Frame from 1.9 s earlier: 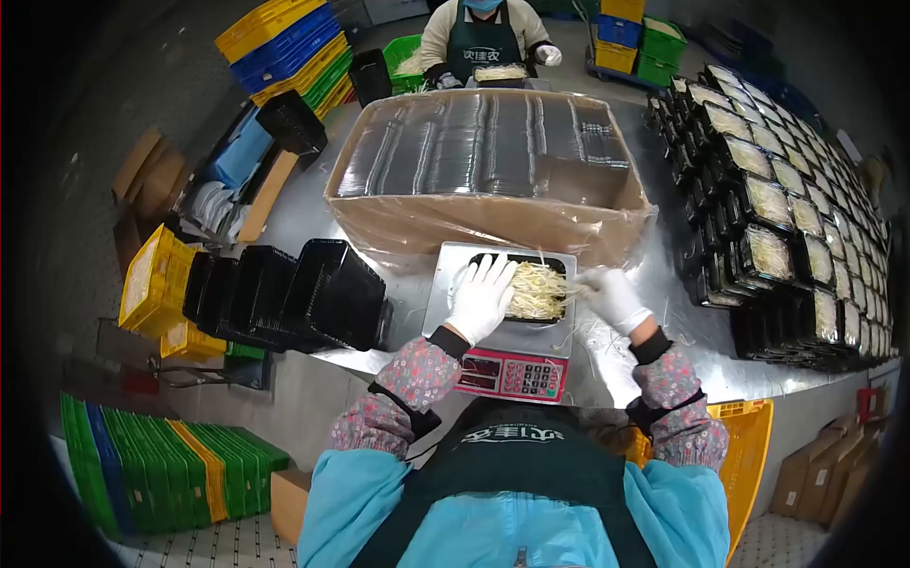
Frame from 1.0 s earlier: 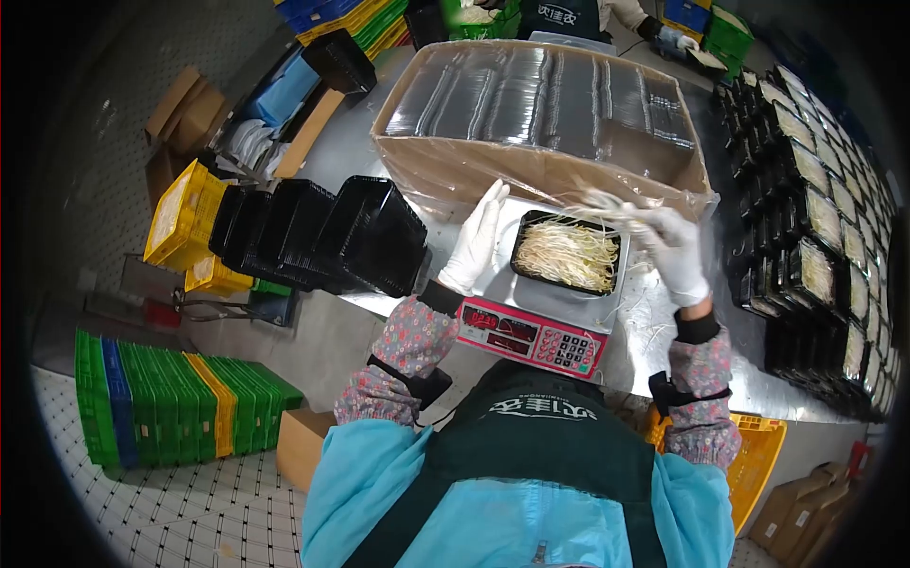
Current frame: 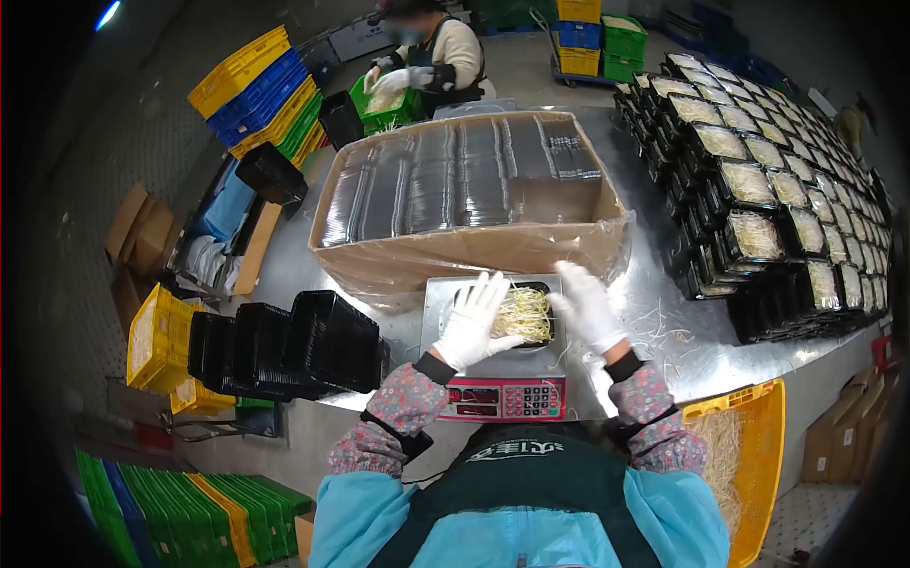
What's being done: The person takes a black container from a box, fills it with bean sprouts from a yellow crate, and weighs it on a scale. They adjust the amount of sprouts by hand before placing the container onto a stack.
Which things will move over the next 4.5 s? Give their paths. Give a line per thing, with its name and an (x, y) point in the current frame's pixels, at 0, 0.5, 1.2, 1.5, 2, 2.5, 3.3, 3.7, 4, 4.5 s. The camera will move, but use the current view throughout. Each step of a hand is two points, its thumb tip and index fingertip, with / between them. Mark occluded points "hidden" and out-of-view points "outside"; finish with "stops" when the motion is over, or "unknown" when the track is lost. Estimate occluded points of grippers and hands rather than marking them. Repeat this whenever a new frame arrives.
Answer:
black plastic tray: (505, 314) (505, 314) (505, 314) (505, 314) (505, 314) (505, 314) (501, 316) (522, 316) (630, 317) (764, 218)
clear plastic lid: hidden hidden hidden hidden (485, 260) (510, 310) (502, 313) (522, 313) (625, 313) (762, 215)
left hand: (517, 337)/(504, 282) (510, 328)/(503, 301) (515, 328)/(496, 286) (436, 302)/(424, 283) (377, 271)/(417, 265) (469, 291)/(468, 271) (458, 313)/(457, 310) (473, 336)/(466, 331) (575, 310)/(576, 279) (569, 303)/(574, 288)
right hand: (552, 296)/(562, 265) (490, 310)/(504, 285) (572, 251)/(576, 231) (546, 215)/(547, 218) (524, 270)/(504, 257) (564, 291)/(555, 272) (546, 308)/(555, 310) (562, 347)/(573, 342) (662, 304)/(665, 295) (772, 229)/(774, 237)

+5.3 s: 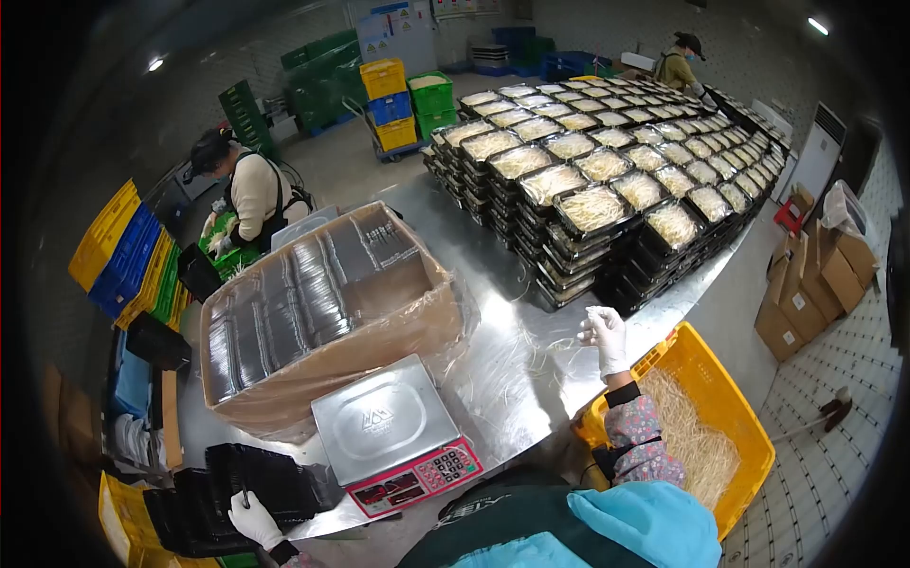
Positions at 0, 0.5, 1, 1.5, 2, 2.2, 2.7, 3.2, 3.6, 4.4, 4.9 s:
black plastic tray: (260, 480) (504, 352) (524, 364) stops
left hand: (245, 494)/(240, 494) (492, 391)/(502, 380) (589, 385)/(595, 367) (625, 433)/(652, 403) (620, 447)/(642, 422) (627, 447)/(653, 415) (620, 456)/(651, 423) (642, 433)/(666, 401) (644, 428)/(646, 412) (652, 430)/(683, 401) (644, 431)/(658, 421)
right hand: (591, 312)/(590, 311) (574, 420)/(574, 413) (719, 454)/(737, 454) (643, 446)/(664, 418) (636, 460)/(654, 434) (643, 464)/(666, 430) (643, 470)/(663, 433) (662, 455)/(681, 414) (674, 439)/(674, 426) (669, 445)/(689, 414) (703, 420)/(705, 417)

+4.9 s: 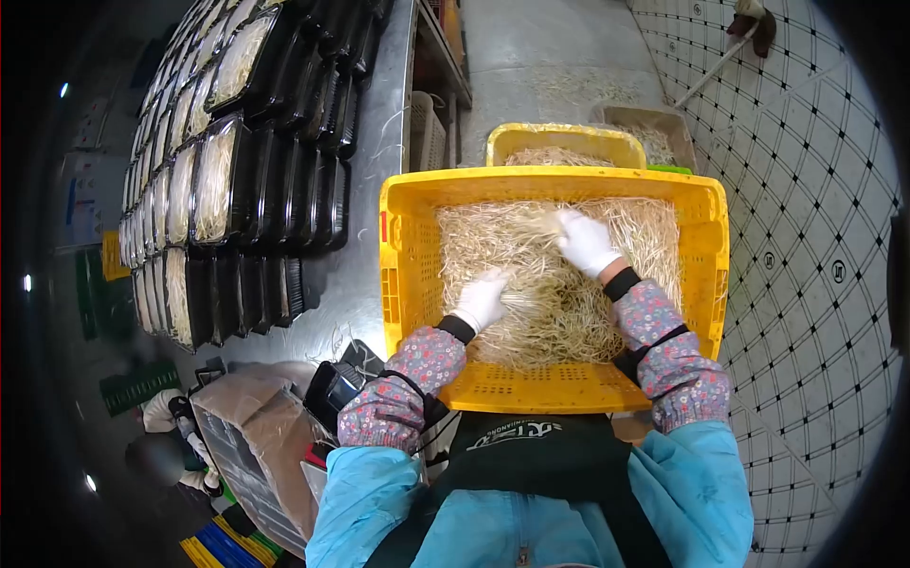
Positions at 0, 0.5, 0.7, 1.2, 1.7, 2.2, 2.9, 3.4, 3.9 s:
black plastic tray: (337, 395) (337, 395) (337, 395) (336, 391) (336, 389) (279, 471) (331, 510) stops
handful of bean sprouts: hidden hidden hidden (513, 293) (518, 279) (327, 426) (324, 502) (327, 516) (327, 516)
left hand: (501, 307)/(508, 275) (425, 330)/(420, 310) (321, 373)/(306, 360) (315, 422)/(311, 422) (318, 424)/(319, 425) (297, 494)/(265, 500) (331, 530)/(310, 527) (328, 525)/(312, 521) (316, 550)/(304, 549)
right hand: (556, 235)/(559, 222) (497, 312)/(500, 254) (503, 346)/(485, 285) (510, 321)/(491, 263) (525, 314)/(508, 248) (353, 428)/(303, 413) (347, 516)/(321, 512) (316, 504)/(312, 500) (300, 449)/(299, 440)

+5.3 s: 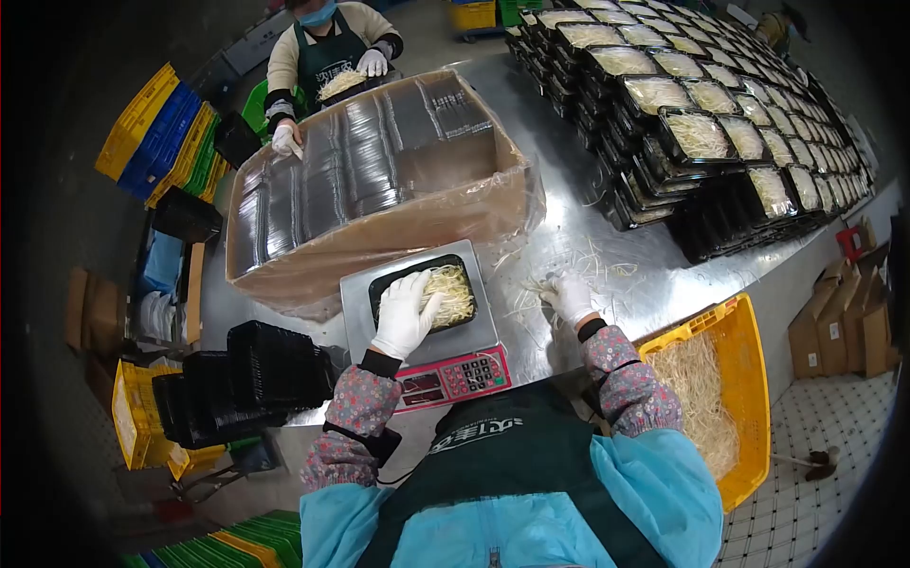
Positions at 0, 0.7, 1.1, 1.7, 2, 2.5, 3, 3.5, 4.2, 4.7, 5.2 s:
black plastic tray: (422, 297) (422, 297) (422, 297) (422, 297) (422, 297) (422, 297) (422, 297) (422, 297) (423, 303) (446, 303) (600, 297)
clear plastic lid: hidden hidden hidden hidden hidden hidden (378, 196) (418, 299) (422, 300) (447, 300) (602, 295)
handful of bean sprouts: (438, 295) (438, 295) (438, 295) (438, 295) (438, 295) (438, 295) (438, 295) (438, 295) (423, 305) (446, 303) (600, 299)
left hand: (438, 299)/(429, 273) (385, 306)/(370, 280) (410, 303)/(398, 275) (365, 302)/(360, 277) (393, 303)/(383, 277) (402, 298)/(400, 278) (260, 297)/(311, 276) (391, 318)/(381, 293) (376, 312)/(374, 303) (403, 331)/(394, 326) (535, 291)/(535, 269)
right hand: (542, 298)/(548, 279) (410, 305)/(400, 292) (469, 299)/(455, 255) (456, 236)/(456, 228) (420, 284)/(414, 275) (430, 186)/(432, 174) (401, 194)/(385, 186) (466, 278)/(455, 246) (456, 272)/(469, 273) (492, 329)/(506, 323) (631, 294)/(632, 282)

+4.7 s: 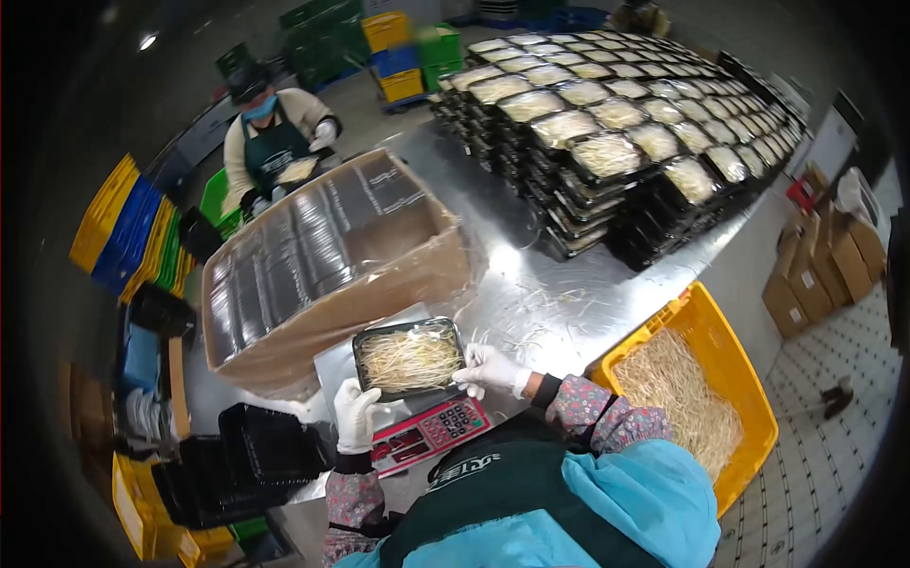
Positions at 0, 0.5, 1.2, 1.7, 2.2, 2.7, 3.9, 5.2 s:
black plastic tray: (409, 359) (549, 324) (605, 273) (604, 263) stops
clear plastic lid: (409, 356) (550, 321) (606, 270) (606, 261) stops
black plastic tray: hidden hidden hidden (260, 429) (214, 432) (524, 327) (533, 318) (533, 318)
handful of bean sprouts: (409, 359) (550, 324) (605, 271) (606, 261) stops
left hand: (376, 390)/(367, 387) (484, 332)/(481, 313) (484, 350)/(471, 320) (268, 411)/(234, 408) (237, 440)/(235, 445) (503, 361)/(517, 354) (675, 341)/(677, 337) (682, 368)/(686, 351)
right hand: (455, 374)/(467, 366) (576, 313)/(575, 303) (614, 285)/(619, 289) (607, 298)/(605, 301) (554, 298)/(559, 284) (559, 409)/(557, 396) (728, 435)/(746, 426) (697, 383)/(701, 378)

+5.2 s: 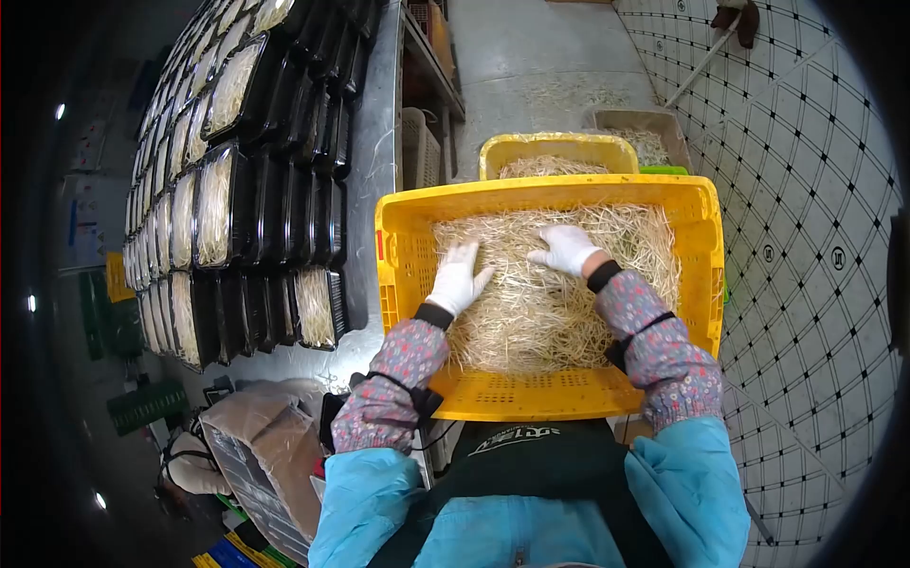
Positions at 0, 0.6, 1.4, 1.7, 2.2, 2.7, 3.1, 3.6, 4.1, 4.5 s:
black plastic tray: (336, 422) (336, 422) (336, 422) (336, 422) (336, 422) (336, 422) (336, 422) (336, 422) (342, 423) (283, 492)
handful of bean sprouts: hidden hidden hidden hidden hidden hidden hidden (512, 288) (498, 299) (363, 398)
left hand: (493, 274)/(479, 246) (495, 345)/(478, 290) (509, 332)/(509, 259) (514, 308)/(505, 256) (491, 320)/(491, 298) (486, 328)/(481, 293) (366, 358)/(360, 342) (306, 454)/(294, 465) (333, 446)/(333, 443) (286, 487)/(262, 493)
right hand: (529, 262)/(535, 237) (528, 327)/(520, 273) (536, 313)/(514, 253) (555, 286)/(542, 244) (577, 234)/(574, 224) (514, 282)/(518, 229) (501, 342)/(490, 278) (507, 312)/(498, 258) (504, 325)/(489, 272) (381, 397)/(358, 379)

